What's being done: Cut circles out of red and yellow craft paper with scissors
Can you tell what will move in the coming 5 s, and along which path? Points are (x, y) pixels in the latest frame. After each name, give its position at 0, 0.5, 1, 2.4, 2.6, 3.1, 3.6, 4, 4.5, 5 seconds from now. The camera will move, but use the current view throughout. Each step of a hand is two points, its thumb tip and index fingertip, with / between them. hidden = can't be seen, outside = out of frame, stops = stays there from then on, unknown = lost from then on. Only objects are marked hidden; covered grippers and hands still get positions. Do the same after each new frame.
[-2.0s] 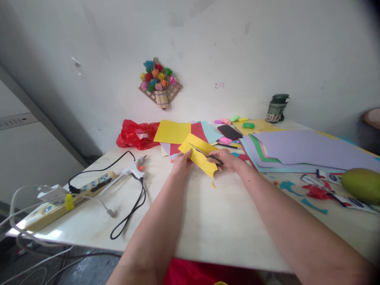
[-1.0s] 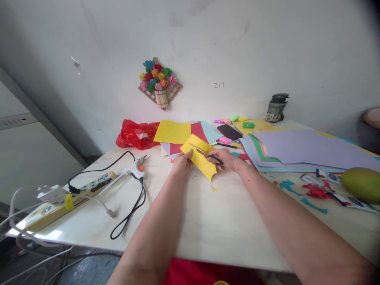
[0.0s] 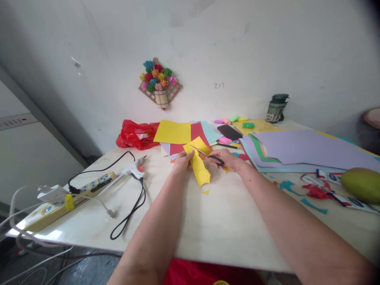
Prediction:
yellow craft paper piece: (198, 161) (199, 164) (199, 164) (193, 153) (194, 153) (189, 148) (184, 148) stops
left hand: (195, 151)/(196, 153) (198, 151)/(198, 153) (198, 151)/(198, 152) (185, 143)/(184, 144) (187, 143)/(187, 144) (200, 151)/(198, 151) (195, 148)/(193, 149) (191, 147)/(188, 146) stops
right hand: (207, 161)/(210, 164) (205, 159)/(211, 164) (202, 159)/(205, 161) (206, 156)/(209, 151) (205, 158)/(206, 150) (203, 153)/(208, 148) (202, 152)/(206, 149) (201, 153)/(206, 156) (200, 155)/(205, 160) (199, 155)/(203, 160)

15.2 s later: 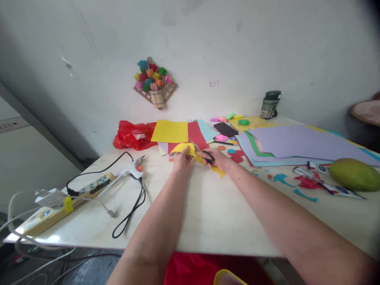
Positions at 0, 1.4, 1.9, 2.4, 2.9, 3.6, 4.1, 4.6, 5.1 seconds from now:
left hand: (189, 146)/(187, 146) (189, 146)/(187, 147) (189, 146)/(187, 148) (189, 145)/(186, 147) (190, 146)/(188, 147) (190, 146)/(188, 147) (181, 143)/(181, 143) stops

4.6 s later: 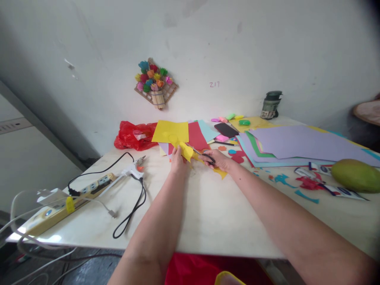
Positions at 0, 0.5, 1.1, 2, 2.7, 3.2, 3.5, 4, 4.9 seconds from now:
left hand: (180, 143)/(182, 143) (179, 143)/(182, 144) (179, 143)/(181, 144) (191, 149)/(189, 149) stops

